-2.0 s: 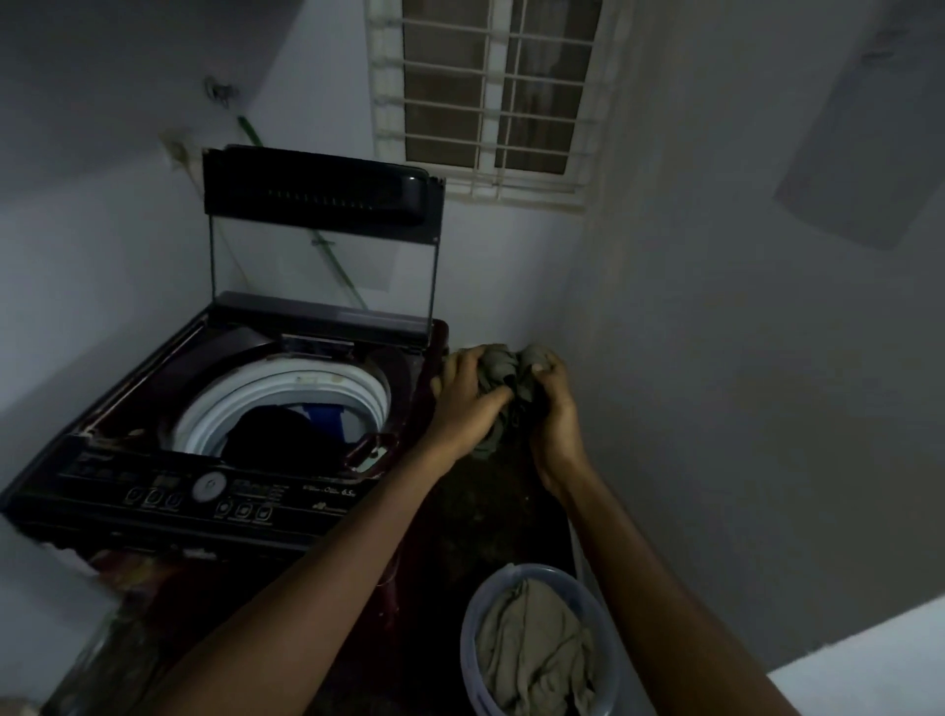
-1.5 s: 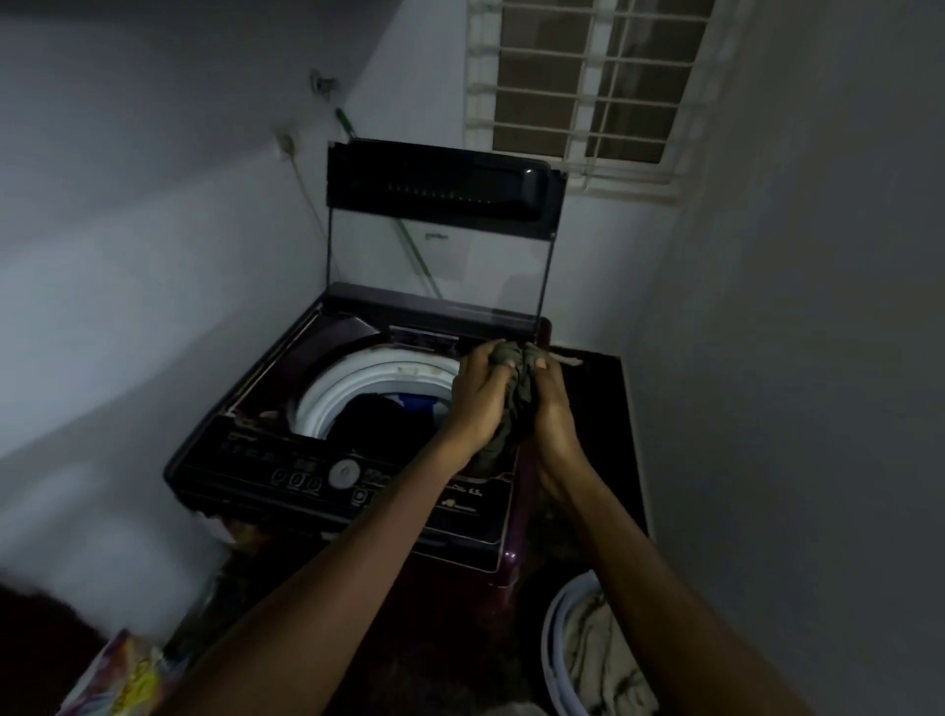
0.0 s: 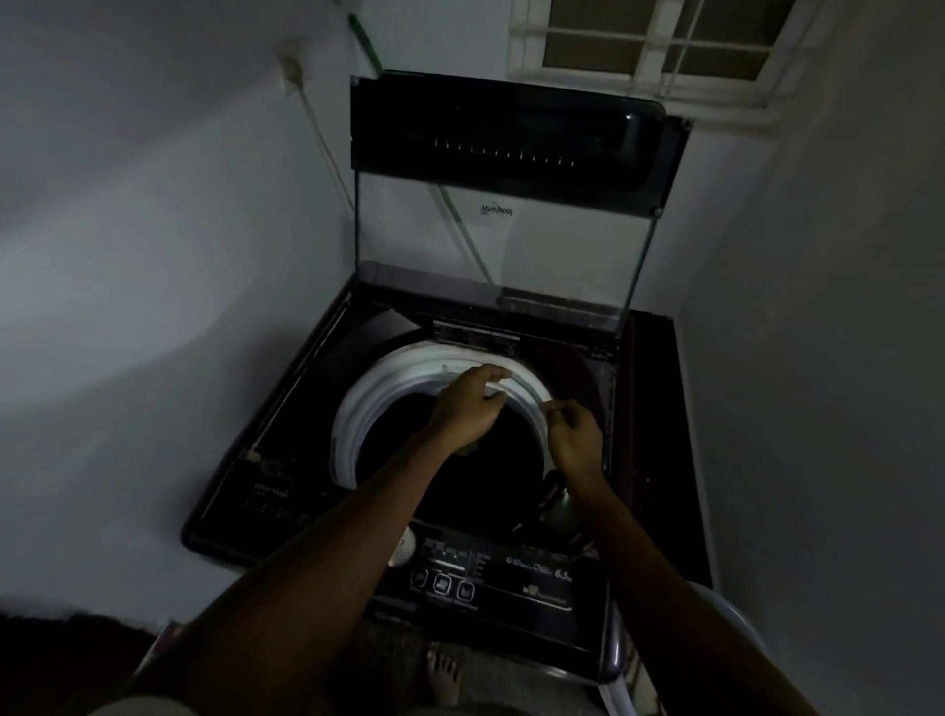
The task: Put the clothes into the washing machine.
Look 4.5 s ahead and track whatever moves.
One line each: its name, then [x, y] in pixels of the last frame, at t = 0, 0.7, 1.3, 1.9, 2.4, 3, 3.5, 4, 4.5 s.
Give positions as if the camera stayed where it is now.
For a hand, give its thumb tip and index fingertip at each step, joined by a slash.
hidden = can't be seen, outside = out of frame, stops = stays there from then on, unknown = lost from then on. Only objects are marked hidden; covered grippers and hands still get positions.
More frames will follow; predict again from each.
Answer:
large beige cloth: [662, 655] [662, 655] [662, 655] [662, 655] [662, 646] [747, 709] [799, 711] [807, 634] [830, 635]
left hand: [500, 395]/[509, 375] [688, 572]/[681, 540] outside/[811, 689] [724, 714]/[717, 693] [683, 702]/[670, 688] outside/[786, 680] outside/[927, 682] outside [941, 528]/outside
right hand: [554, 408]/[543, 409] [745, 585]/[727, 568] outside outside [717, 709]/[704, 680] outside/[855, 710] outside outside outside

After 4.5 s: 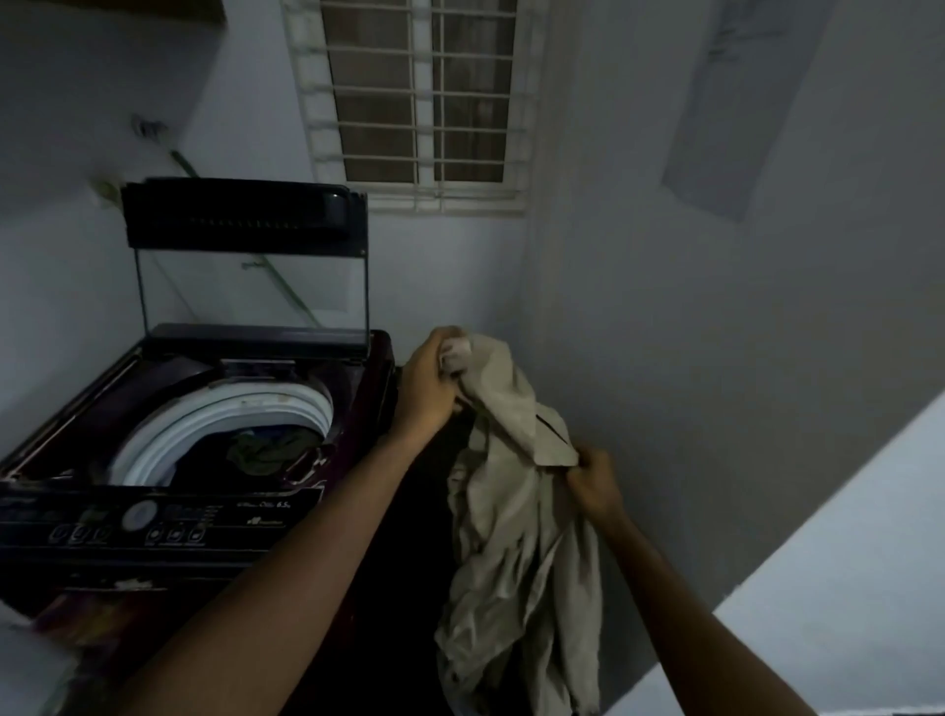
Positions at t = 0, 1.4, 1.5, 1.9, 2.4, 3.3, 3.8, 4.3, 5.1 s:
large beige cloth: [517, 517] [517, 522] [519, 513] [510, 465] [532, 490] [491, 435] [547, 442] [491, 423] [522, 408]
left hand: [444, 373]/[462, 341] [550, 450]/[522, 398] [535, 409]/[507, 377] [514, 331]/[507, 311] [502, 419]/[485, 365] [471, 333]/[448, 320] [525, 408]/[458, 327] [503, 357]/[435, 317] [467, 372]/[399, 329]
right hand: [566, 461]/[549, 458] [536, 371]/[524, 377] [517, 361]/[504, 361] [494, 461]/[514, 419] [568, 386]/[554, 390] [535, 440]/[536, 424] [566, 353]/[550, 336] [508, 352]/[498, 305] [589, 355]/[577, 353]

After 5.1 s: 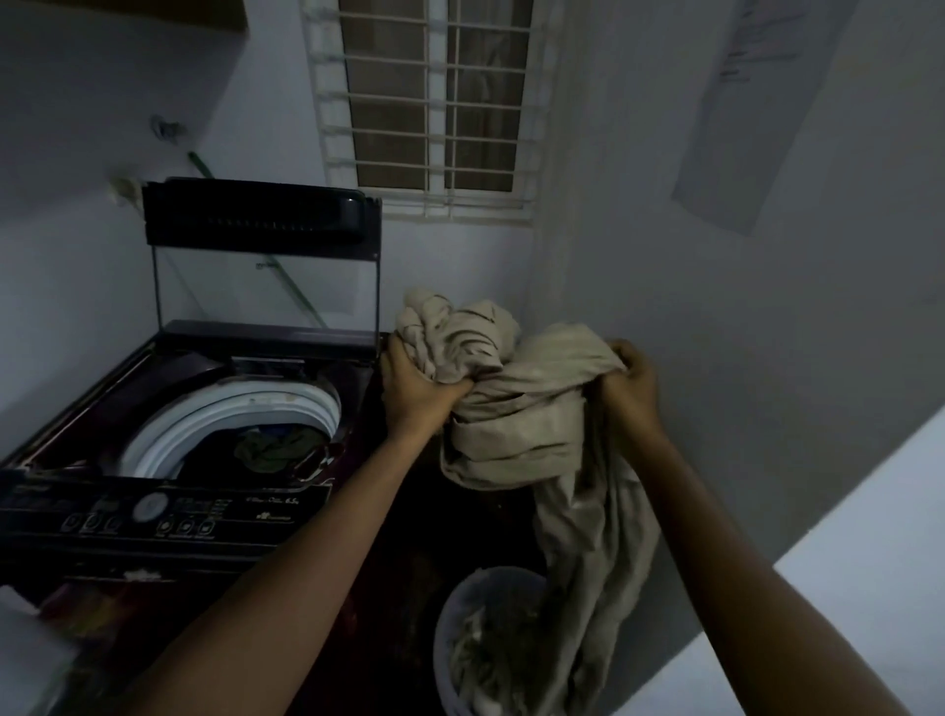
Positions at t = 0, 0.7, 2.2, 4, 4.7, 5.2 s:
large beige cloth: [529, 413] [499, 410] [392, 362] [202, 396] [256, 429] [259, 435]
left hand: [478, 376]/[412, 332] [501, 382]/[428, 337] [375, 348]/[323, 308] [194, 381]/[153, 352] [220, 447]/[228, 414] unknown
right hand: [598, 362]/[586, 359] [507, 330]/[496, 331] [420, 323]/[422, 309] [230, 377]/[267, 374] [257, 455]/[278, 444] unknown

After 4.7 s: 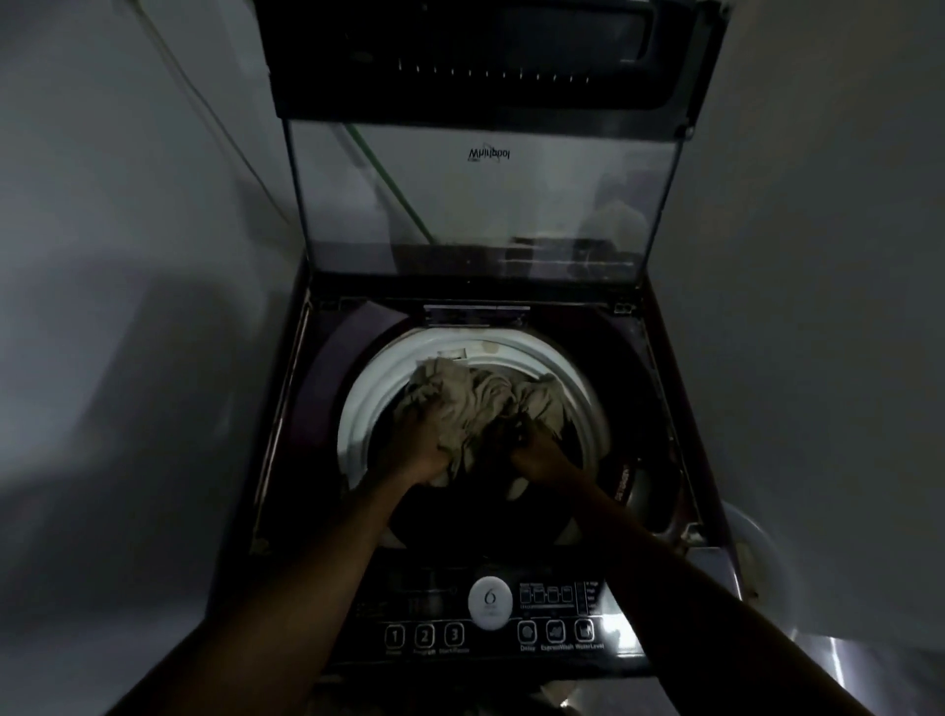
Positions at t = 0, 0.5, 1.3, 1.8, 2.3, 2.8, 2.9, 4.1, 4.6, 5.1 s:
large khaki cloth: [740, 589] [740, 589] [740, 589] [740, 589] [740, 589] [740, 589] [740, 589] [839, 596] outside outside

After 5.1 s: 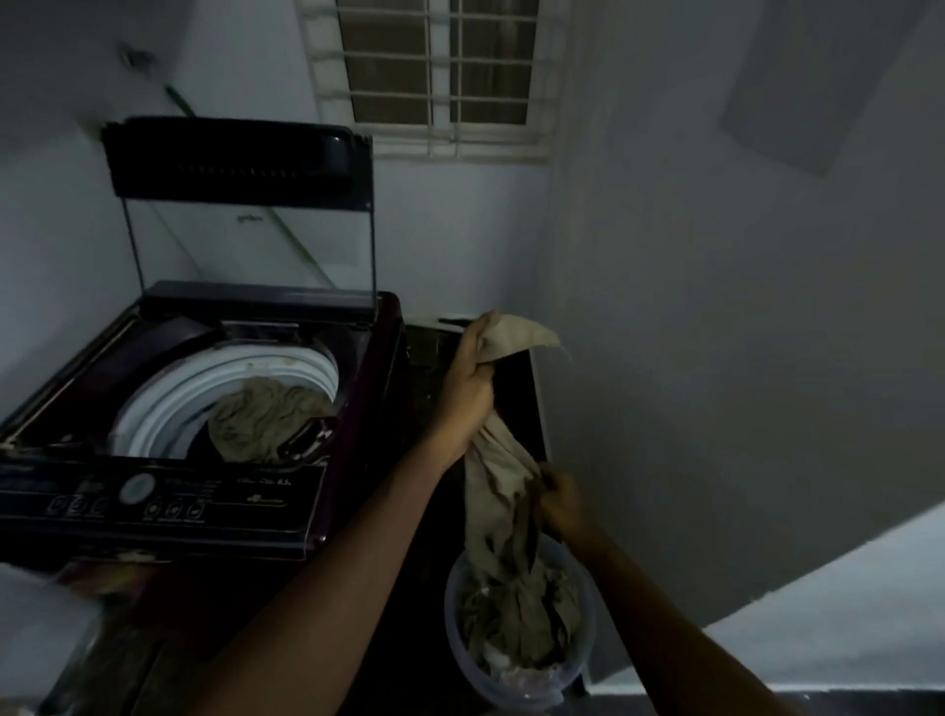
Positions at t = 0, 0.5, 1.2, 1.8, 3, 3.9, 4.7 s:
large khaki cloth: [505, 502] [508, 514] [545, 476] [483, 430] [481, 450] [525, 435] [480, 404]
left hand: [491, 367]/[499, 317] [515, 377]/[490, 348] [521, 368]/[473, 329] [475, 281]/[465, 273] [483, 334]/[460, 306] [482, 358]/[454, 331] [457, 286]/[424, 275]
right hand: [533, 487]/[518, 481] [520, 347]/[508, 346] [583, 397]/[568, 391] [483, 422]/[509, 353] [489, 326]/[469, 290] [532, 333]/[520, 312] [509, 382]/[555, 340]

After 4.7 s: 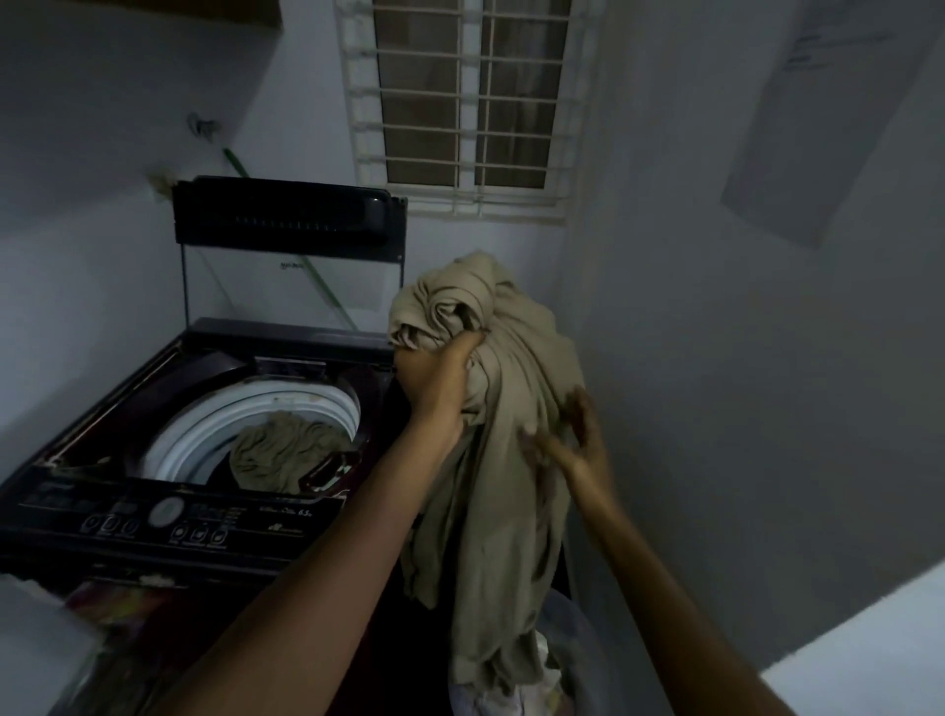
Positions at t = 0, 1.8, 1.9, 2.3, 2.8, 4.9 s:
large khaki cloth: [499, 443] [494, 434] [506, 418] [525, 422] [516, 396] [299, 322]
left hand: [483, 332]/[453, 322] [485, 340]/[420, 317] [484, 323]/[428, 313] [463, 349]/[393, 326] [525, 386]/[458, 334] [282, 305]/[231, 281]
right hand: [527, 423]/[571, 386] [490, 464]/[569, 394] [481, 472]/[558, 422] unknown

